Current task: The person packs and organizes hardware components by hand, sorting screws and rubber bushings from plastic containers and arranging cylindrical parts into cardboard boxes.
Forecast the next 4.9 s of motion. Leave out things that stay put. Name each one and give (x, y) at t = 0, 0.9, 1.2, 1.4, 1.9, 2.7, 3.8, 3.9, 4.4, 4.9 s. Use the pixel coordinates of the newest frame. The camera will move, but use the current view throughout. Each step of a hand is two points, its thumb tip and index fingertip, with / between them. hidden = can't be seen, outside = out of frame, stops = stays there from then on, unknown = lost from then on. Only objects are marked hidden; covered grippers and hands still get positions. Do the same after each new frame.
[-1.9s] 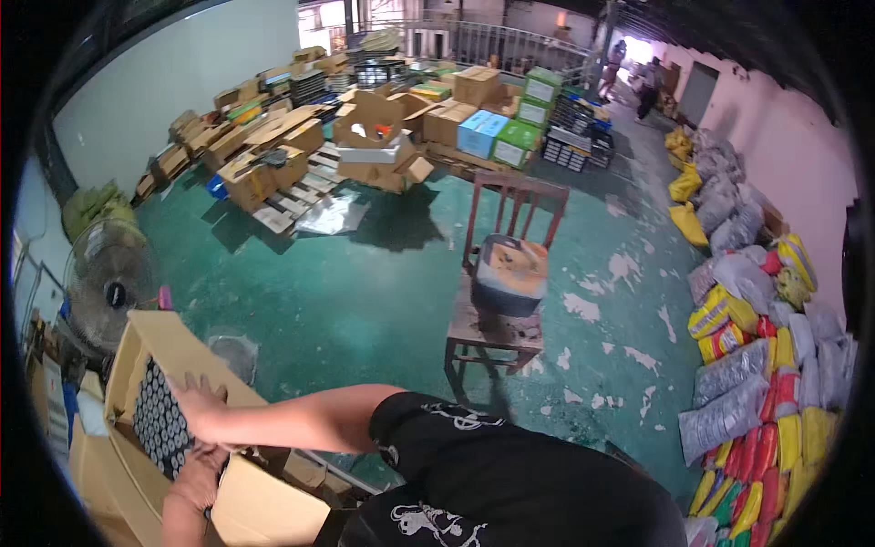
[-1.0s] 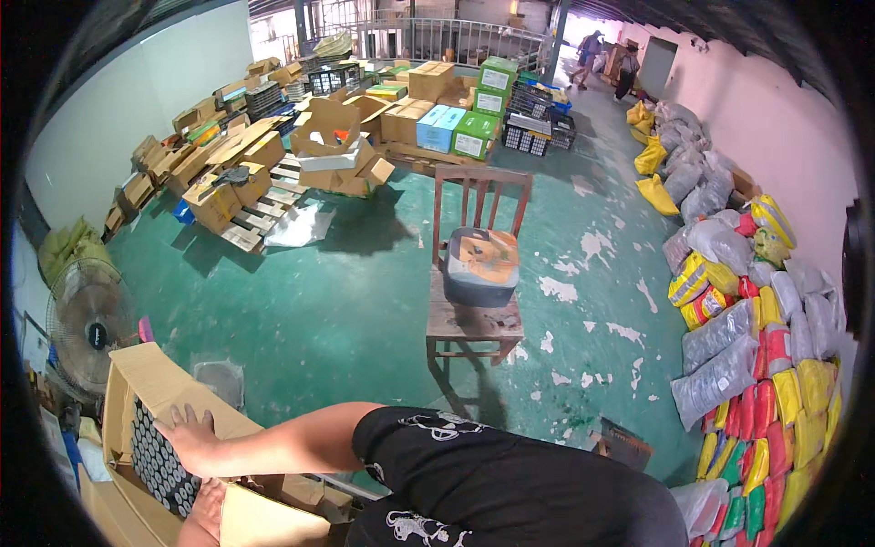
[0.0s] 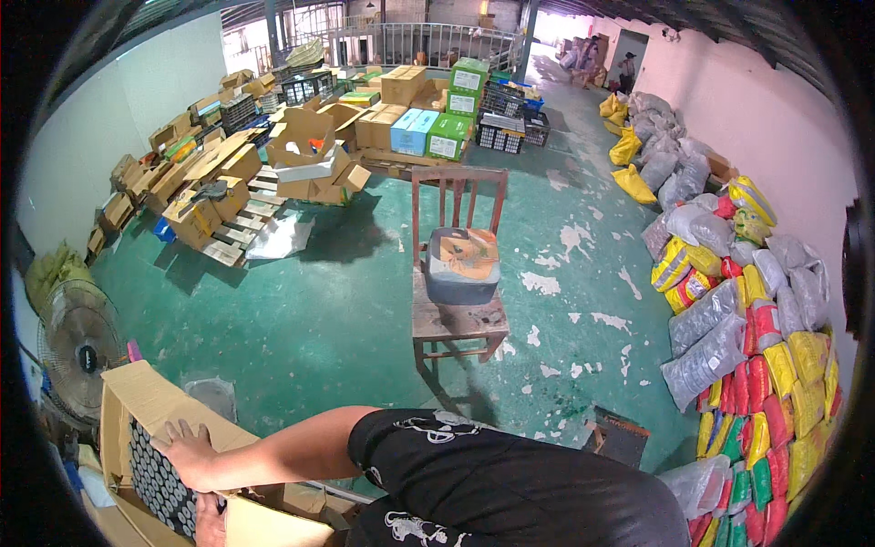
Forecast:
left hand: (240, 504)/(227, 480) (224, 506)/(223, 499) (247, 508)/(232, 488) (246, 493)/(236, 469) outside unknown
right hand: (193, 470)/(157, 440) (184, 433)/(175, 427) (187, 442)/(168, 431) (189, 429)/(173, 419) unknown

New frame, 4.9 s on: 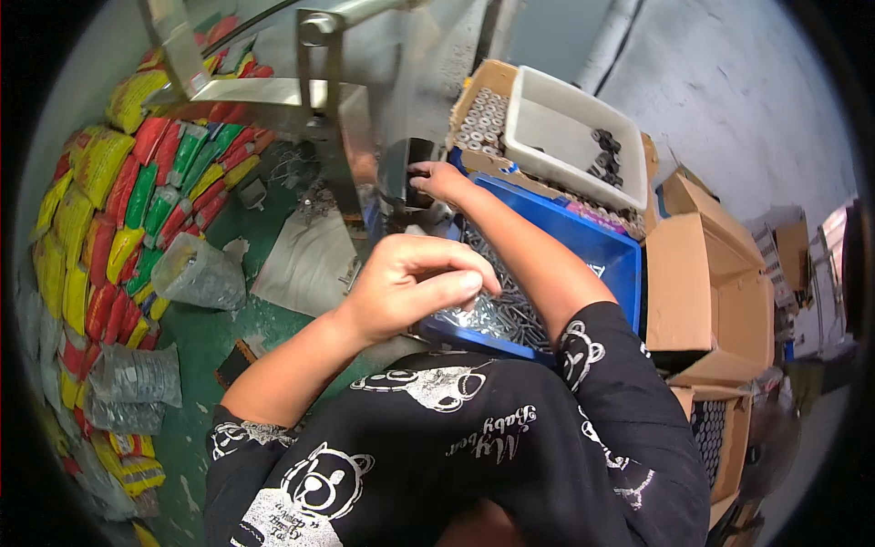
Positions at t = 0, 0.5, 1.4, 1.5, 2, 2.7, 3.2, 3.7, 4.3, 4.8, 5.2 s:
dark rubber bushing with silver face: hidden hidden hidden hidden hidden hidden hidden hidden hidden (576, 229) (533, 261)
handful of silver screws: hidden hidden (560, 284) (561, 277) (523, 250) (450, 202) hidden hidden hidden hidden hidden
left hand: (472, 280)/(477, 294) (466, 300)/(463, 296) (467, 296)/(464, 291) (468, 297)/(464, 293) (481, 308)/(475, 309) (484, 312)/(475, 314) (456, 300)/(453, 296) (460, 298)/(459, 295) (472, 306)/(466, 307) (472, 314)/(469, 313) (476, 316)/(468, 317)
right hand: (416, 184)/(415, 171) (558, 311)/(564, 272) (558, 278)/(557, 278) (563, 270)/(561, 272) (527, 278)/(530, 280) (443, 177)/(444, 186) (638, 310)/(628, 305) (674, 413)/(684, 404) (682, 299)/(677, 292) (577, 226)/(570, 227) (589, 159)/(600, 159)

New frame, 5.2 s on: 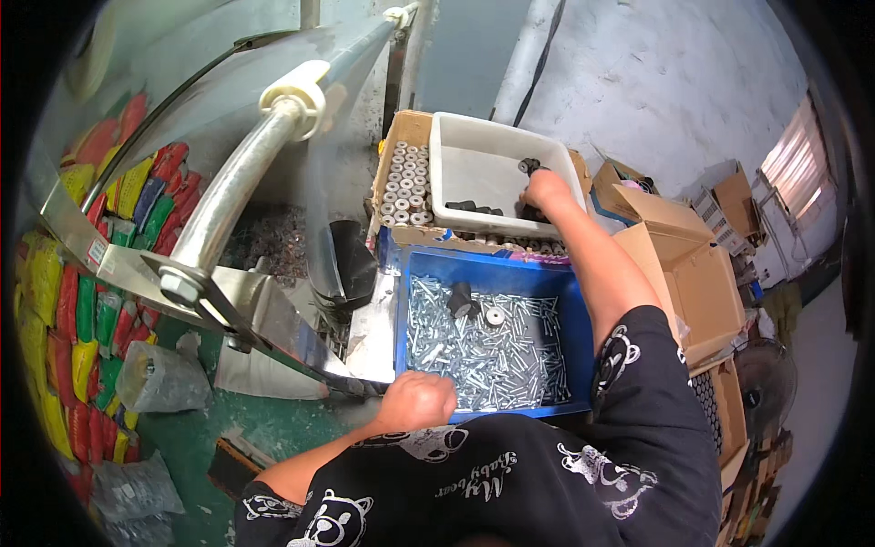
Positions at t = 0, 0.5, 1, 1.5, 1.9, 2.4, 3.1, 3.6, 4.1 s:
handful of silver screws: hidden hidden hidden hidden hidden (487, 348) (511, 313) (496, 312) (371, 250)
left hand: (450, 393)/(442, 397) (452, 396)/(443, 400) (456, 389)/(447, 393) (443, 384)/(434, 385) (437, 380)/(431, 374) (435, 379)/(428, 374) (447, 382)/(439, 384) (452, 387)/(443, 394) (456, 392)/(447, 398)
right hand: (525, 194)/(536, 191) (521, 189)/(530, 170) (349, 260)/(353, 247) (494, 329)/(487, 311) (492, 361)/(478, 342) (495, 354)/(489, 350) (503, 312)/(504, 318) (484, 313)/(487, 310) (364, 230)/(358, 228)

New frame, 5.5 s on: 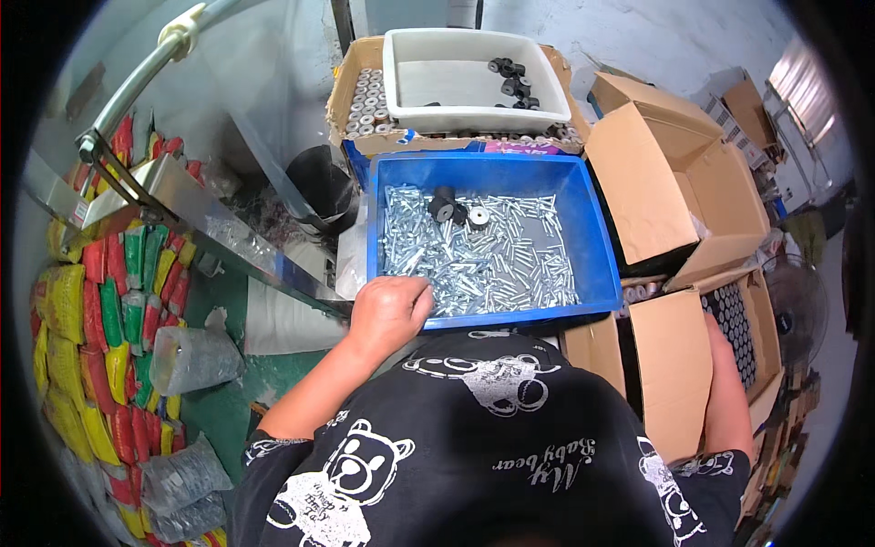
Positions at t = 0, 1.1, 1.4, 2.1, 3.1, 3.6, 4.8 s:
dark rubber bushing with silver face: (479, 217) (492, 201) (490, 144) hidden hidden hidden hidden
handful of silver screws: hidden hidden hidden hidden hidden (481, 232) (370, 189)
left hand: (427, 290)/(417, 298) (433, 290)/(425, 296) (432, 296)/(424, 302) (443, 300)/(432, 303) (420, 287)/(416, 284) (414, 286)/(407, 282) (436, 291)/(426, 300)
right hand: (684, 347)/(683, 343) (488, 212)/(490, 197) (496, 136)/(491, 130) (438, 89)/(436, 77) (499, 257)/(480, 226) (479, 235)/(483, 231) (370, 158)/(358, 181)

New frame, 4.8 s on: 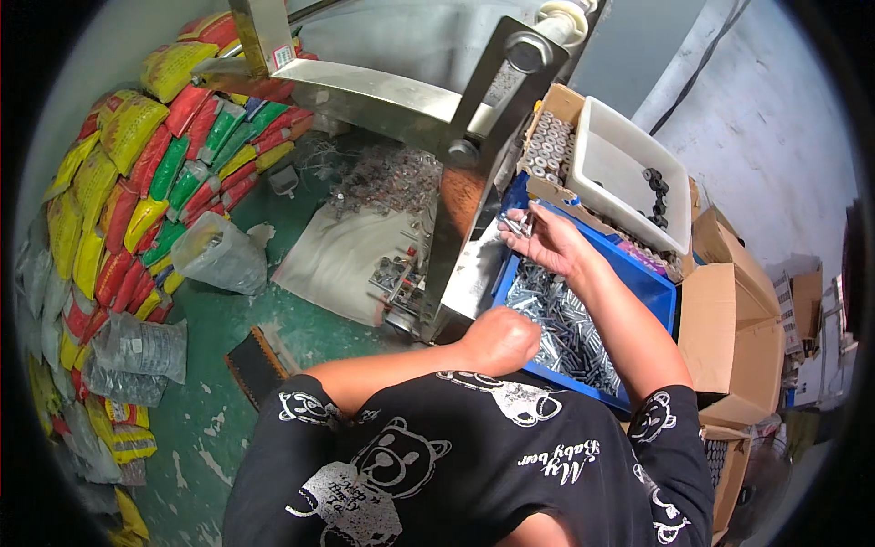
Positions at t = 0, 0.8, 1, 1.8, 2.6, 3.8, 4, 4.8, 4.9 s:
left hand: (534, 340)/(522, 343) (512, 327)/(510, 321) (516, 327)/(512, 323) (528, 339)/(515, 339) (528, 341)/(522, 340) (526, 342)/(520, 342) (527, 342)/(520, 340) (526, 344)/(515, 345) (526, 343)/(514, 345)
right hand: (532, 199)/(513, 212) (690, 352)/(676, 347) (714, 451)/(712, 453) (701, 466)/(698, 468) (566, 288)/(573, 274) (577, 282)/(579, 275) (568, 287)/(577, 277) (646, 213)/(646, 200) (645, 218)/(639, 202)

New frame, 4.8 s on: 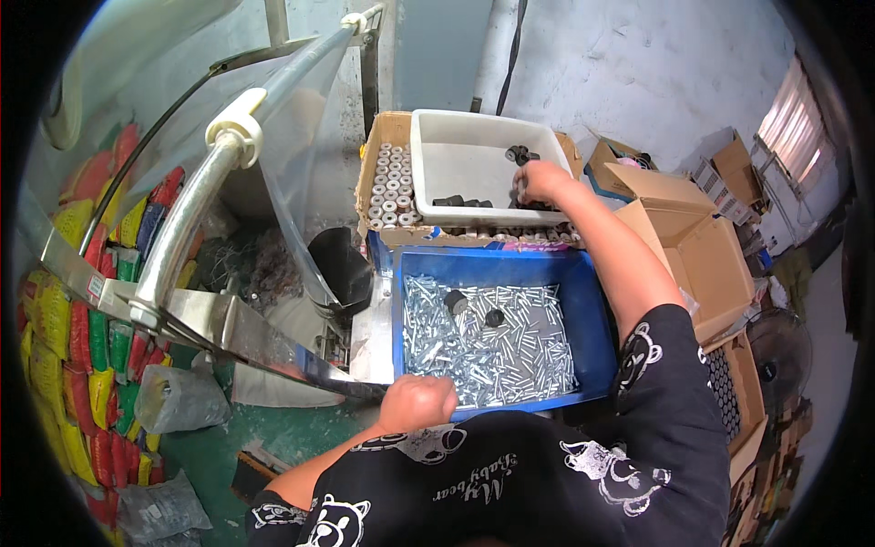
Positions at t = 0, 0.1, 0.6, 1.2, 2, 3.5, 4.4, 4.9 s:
bunch of small black bushings: (524, 194) (520, 190) (534, 178) (521, 199) (526, 187) (528, 183) hidden hidden
left hand: (450, 391)/(441, 396) (450, 390)/(439, 397) (451, 396)/(439, 403) (450, 403)/(443, 401) (450, 407)/(442, 405) (450, 409)/(446, 403) (453, 390)/(443, 395) (441, 380)/(436, 378)
right hand: (523, 196)/(518, 182) (525, 199)/(514, 186) (533, 190)/(532, 181) (517, 211)/(525, 202) (512, 177)/(510, 181) (525, 177)/(525, 180) (373, 269)/(367, 262) (519, 340)/(516, 303)

